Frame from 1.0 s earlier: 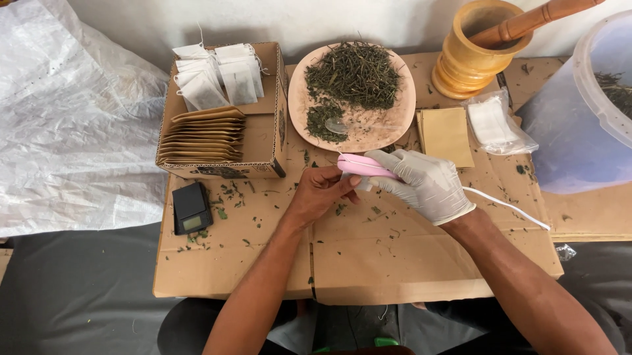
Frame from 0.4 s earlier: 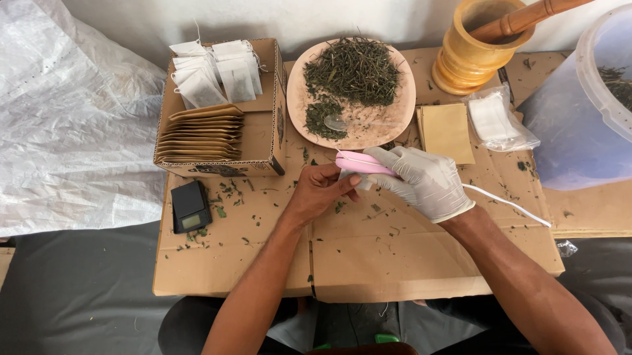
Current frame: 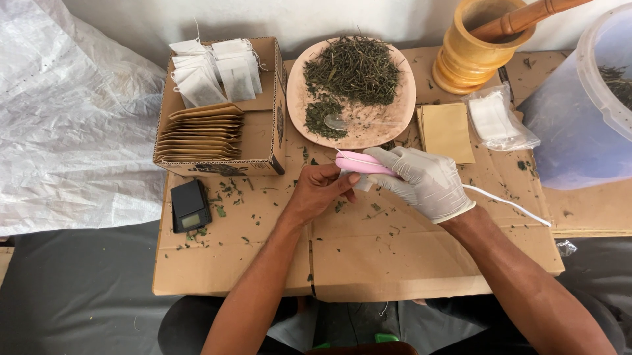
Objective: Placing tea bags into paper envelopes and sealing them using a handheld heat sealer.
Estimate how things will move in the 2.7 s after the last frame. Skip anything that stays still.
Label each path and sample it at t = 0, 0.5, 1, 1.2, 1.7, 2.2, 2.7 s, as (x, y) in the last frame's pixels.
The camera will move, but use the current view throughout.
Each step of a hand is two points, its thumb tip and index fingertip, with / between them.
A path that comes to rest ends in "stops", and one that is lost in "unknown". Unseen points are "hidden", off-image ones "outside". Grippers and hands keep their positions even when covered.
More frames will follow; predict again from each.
pink handheld heat sealer: (372, 164) (372, 164) (372, 163) (372, 163) (406, 149) (380, 190) (377, 194)
white tea bag: (357, 178) (357, 178) (356, 179) (356, 178) (337, 153) (331, 150) (336, 155)
left hand: (356, 179)/(359, 166) (357, 179)/(359, 165) (356, 179)/(358, 164) (356, 179)/(358, 164) (337, 159)/(337, 150) (332, 156)/(332, 146) (333, 160)/(339, 154)
right hand: (372, 174)/(372, 151) (372, 175)/(371, 152) (372, 176)/(370, 152) (370, 177)/(369, 151) (404, 167)/(406, 130) (374, 206)/(374, 176) (373, 212)/(374, 175)

